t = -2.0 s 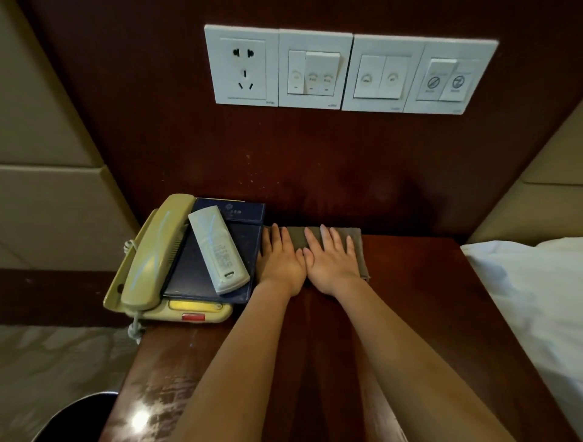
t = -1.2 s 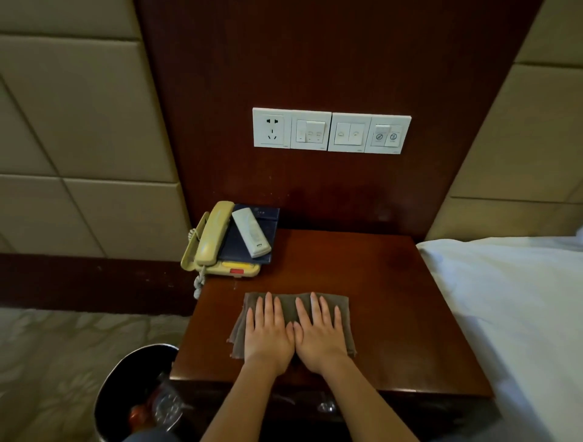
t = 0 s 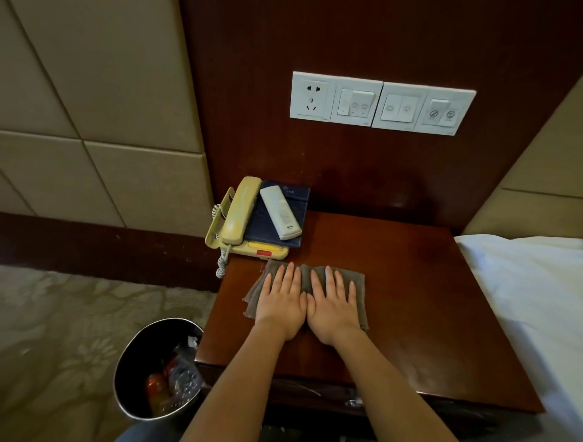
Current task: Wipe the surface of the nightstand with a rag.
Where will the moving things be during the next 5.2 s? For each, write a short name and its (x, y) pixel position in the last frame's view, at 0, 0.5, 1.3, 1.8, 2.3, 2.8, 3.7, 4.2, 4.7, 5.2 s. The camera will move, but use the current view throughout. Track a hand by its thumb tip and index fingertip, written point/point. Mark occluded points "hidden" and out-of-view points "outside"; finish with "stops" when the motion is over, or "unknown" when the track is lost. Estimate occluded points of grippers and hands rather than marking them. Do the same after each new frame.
gray-brown rag: (306, 293) (257, 295) (300, 324) (457, 356) (459, 349) (284, 311) (238, 348) (287, 386) (342, 361) (328, 359)
left hand: (304, 287)/(296, 262) (245, 291)/(236, 266) (300, 318)/(285, 287) (454, 348)/(438, 312) (461, 346)/(449, 313) (282, 309)/(274, 281) (207, 359)/(210, 363) (237, 392)/(250, 345) (335, 394)/(344, 348) (306, 378)/(324, 337)
right hand: (307, 289)/(313, 268) (250, 293)/(259, 268) (304, 322)/(302, 295) (472, 359)/(458, 324) (461, 343)/(465, 318) (285, 308)/(291, 282) (210, 358)/(217, 319) (289, 412)/(277, 357) (338, 383)/(346, 317) (329, 383)/(338, 318)

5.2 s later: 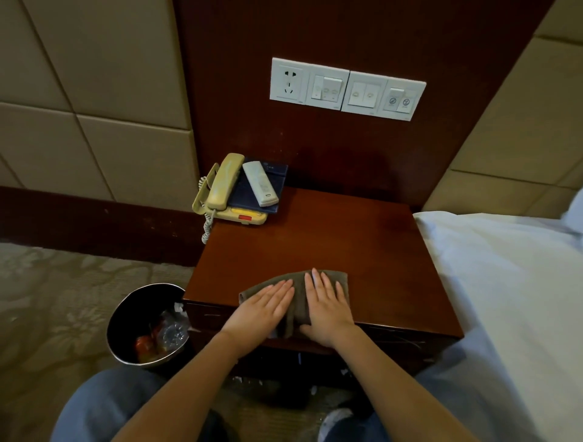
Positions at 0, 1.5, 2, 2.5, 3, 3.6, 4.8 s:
gray-brown rag: (297, 301) (309, 300) (408, 316) (393, 313) (289, 298) (217, 291) (278, 299)
left hand: (278, 316)/(293, 281) (282, 335)/(300, 287) (389, 331)/(409, 292) (373, 326)/(394, 290) (272, 310)/(288, 272) (199, 320)/(204, 268) (254, 338)/(277, 292)
right hand: (298, 320)/(307, 269) (309, 322)/(320, 273) (401, 333)/(416, 285) (389, 331)/(403, 286) (293, 323)/(296, 269) (206, 320)/(216, 263) (277, 315)/(284, 272)

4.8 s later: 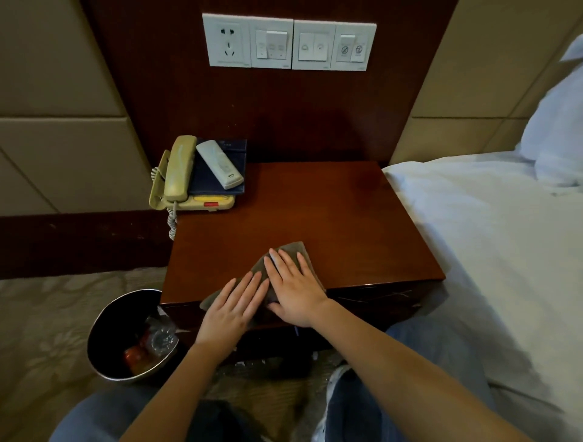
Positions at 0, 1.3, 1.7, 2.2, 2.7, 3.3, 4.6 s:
gray-brown rag: (262, 281) (269, 284) (293, 282) (271, 281) (178, 286) (234, 283) (272, 279)
left hand: (246, 325)/(260, 274) (258, 330)/(260, 280) (275, 326)/(285, 278) (250, 324)/(265, 274) (142, 337)/(150, 284) (221, 318)/(223, 267) (284, 268)/(281, 278)
right hand: (266, 297)/(264, 253) (285, 292)/(274, 256) (300, 294)/(299, 254) (275, 301)/(274, 252) (178, 305)/(165, 258) (242, 306)/(227, 257) (298, 258)/(289, 239)

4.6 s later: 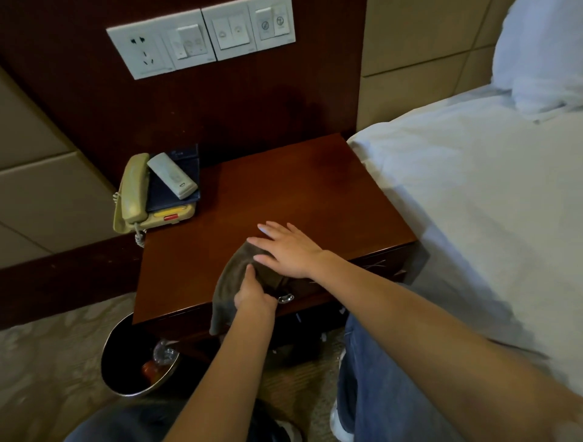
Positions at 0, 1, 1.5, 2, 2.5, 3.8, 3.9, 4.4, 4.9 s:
gray-brown rag: (241, 278) (291, 264) (315, 258) (375, 234) (332, 255) (345, 243) (359, 237) (368, 232) (289, 266)
left hand: (253, 265)/(257, 273) (287, 267)/(268, 247) (345, 263)/(350, 232) (416, 248)/(427, 225) (358, 268)/(368, 232) (368, 262)/(372, 220) (382, 258)/(382, 214) (391, 255)/(380, 205) (305, 280)/(298, 236)
right hand: (256, 253)/(248, 236) (319, 246)/(323, 217) (357, 216)/(352, 203) (393, 194)/(390, 184) (371, 268)/(369, 232) (380, 251)/(376, 217) (387, 258)/(384, 214) (385, 257)/(388, 211) (310, 284)/(309, 240)

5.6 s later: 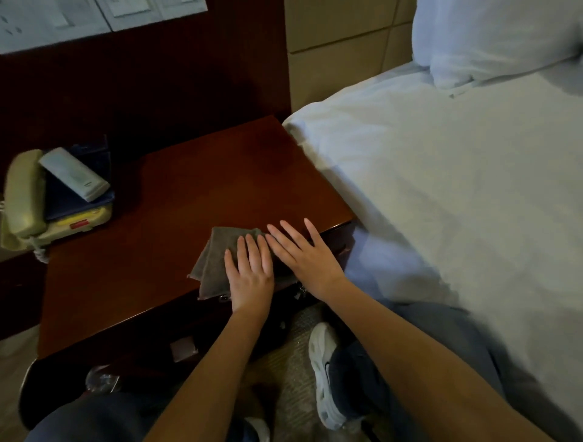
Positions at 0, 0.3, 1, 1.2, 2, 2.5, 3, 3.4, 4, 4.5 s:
gray-brown rag: (246, 262) (290, 240) (288, 236) (231, 255) (216, 265) (202, 260) (205, 200) (205, 155) (217, 179) (246, 252)
left hand: (265, 271)/(254, 242) (316, 242)/(303, 224) (300, 247)/(299, 206) (248, 279)/(236, 226) (226, 258)/(214, 235) (192, 256)/(179, 230) (193, 194)/(179, 178) (195, 151)/(182, 140) (207, 176)/(194, 162) (237, 251)/(217, 230)
right hand: (294, 265)/(269, 232) (334, 252)/(323, 209) (312, 249)/(309, 208) (251, 279)/(248, 230) (249, 271)/(245, 229) (176, 265)/(212, 232) (198, 193)/(203, 175) (200, 147)/(202, 136) (212, 173)/(212, 159) (242, 251)/(241, 228)

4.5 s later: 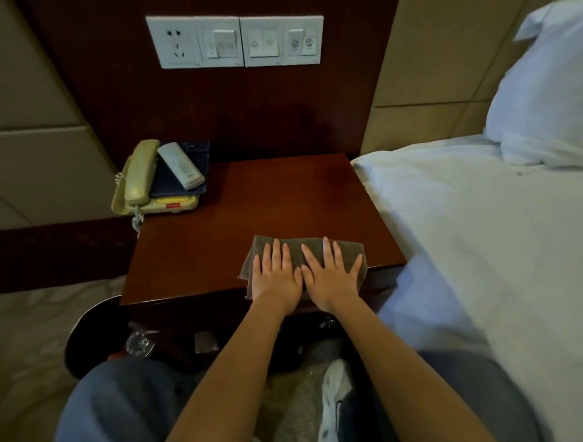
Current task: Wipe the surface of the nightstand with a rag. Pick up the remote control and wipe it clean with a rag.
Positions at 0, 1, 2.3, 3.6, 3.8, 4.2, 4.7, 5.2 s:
gray-brown rag: (303, 266) (187, 253) (186, 243) (178, 181) (176, 106) hidden hidden hidden
white remote control: (181, 166) (181, 166) (185, 176) (221, 149) (248, 78) hidden hidden hidden
left hand: (297, 263)/(283, 240) (174, 247)/(157, 227) (170, 245)/(153, 226) (167, 116)/(168, 130) outside/(183, 23) unknown
right hand: (302, 264)/(303, 243) (180, 251)/(185, 230) (187, 188)/(189, 154) (229, 168)/(219, 105) (201, 85)/outside unknown

